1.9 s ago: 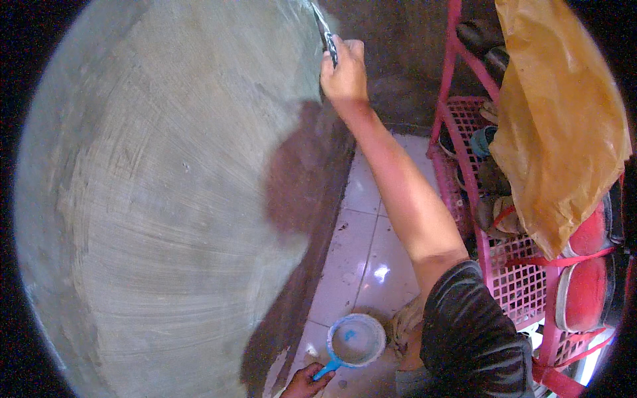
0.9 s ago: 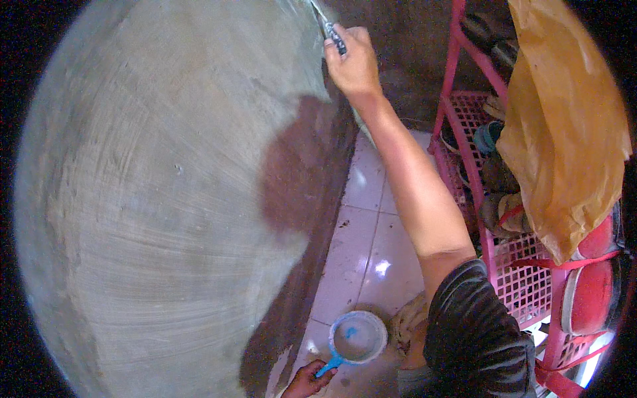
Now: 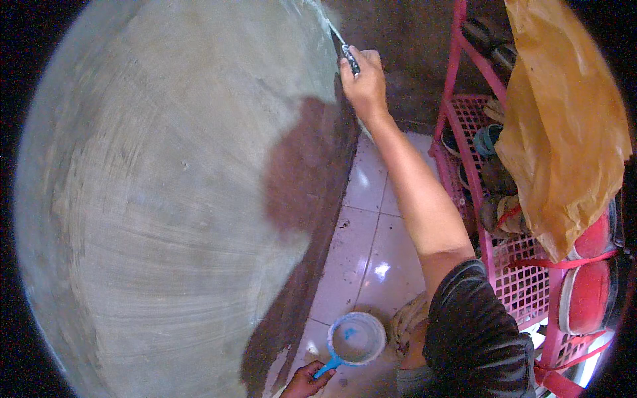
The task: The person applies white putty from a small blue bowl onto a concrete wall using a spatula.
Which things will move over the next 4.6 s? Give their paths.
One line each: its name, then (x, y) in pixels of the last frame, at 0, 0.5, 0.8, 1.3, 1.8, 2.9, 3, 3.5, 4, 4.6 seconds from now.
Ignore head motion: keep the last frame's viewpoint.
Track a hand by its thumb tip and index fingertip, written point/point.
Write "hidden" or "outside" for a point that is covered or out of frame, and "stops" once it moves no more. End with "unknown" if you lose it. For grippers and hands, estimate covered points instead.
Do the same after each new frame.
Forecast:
metal putty spatula with black handle: (344, 46) (344, 52) (350, 50) (348, 35) (326, 20) (320, 5) (324, 7) outside (352, 22) (384, 115)
small blue handled bowl of white putty: (355, 340) (356, 342) (356, 343) (355, 342) (357, 344) (354, 345) (354, 347) (352, 349) (319, 369) (326, 386)
left hand: (330, 374)/(329, 369) (332, 376)/(328, 372) (331, 378)/(326, 373) (330, 378)/(325, 372) (332, 381)/(326, 375) (335, 385)/(330, 379) (334, 386)/(328, 379) (334, 391)/(324, 387) outside outside
right hand: (344, 61)/(351, 50) (348, 66)/(354, 56) (353, 63)/(357, 57) (349, 44)/(358, 37) (326, 27)/(330, 19) (321, 18)/(328, 7) (327, 20)/(337, 10) (306, 9)/outside (362, 39)/(348, 52) (385, 129)/(381, 136)

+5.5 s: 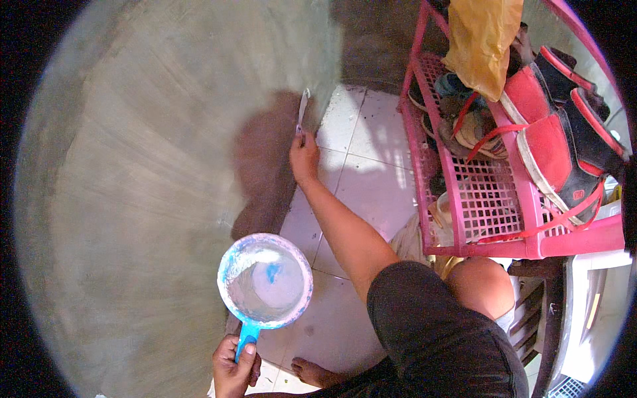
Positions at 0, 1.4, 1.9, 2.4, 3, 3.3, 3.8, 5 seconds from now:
metal putty spatula with black handle: (302, 116) (310, 108) (313, 107) (316, 105) (322, 113) (325, 110) (306, 100) (305, 103)
small blue handled bowl of white putty: (265, 282) (279, 287) (277, 289) (282, 291) stops
right hand: (299, 134)/(303, 133) (311, 118)/(311, 124) (312, 115)/(313, 121) (319, 113)/(318, 123) (318, 125)/(329, 125) (320, 123)/(327, 122) (307, 112)/(310, 111) (303, 115)/(307, 110)

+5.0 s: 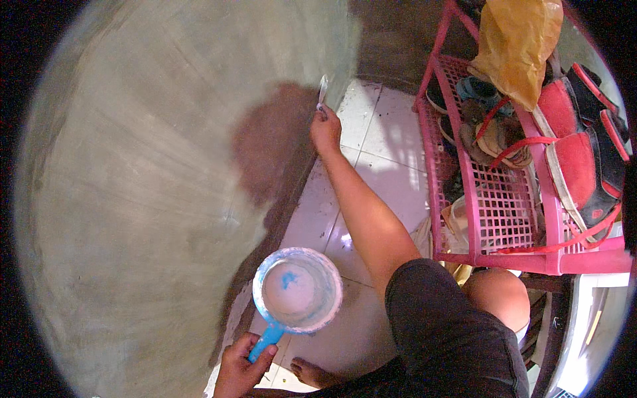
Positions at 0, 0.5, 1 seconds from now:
metal putty spatula with black handle: (321, 98) (324, 119) (327, 94)
right hand: (320, 110)/(324, 105) (322, 134)/(326, 129) (326, 105)/(324, 110)

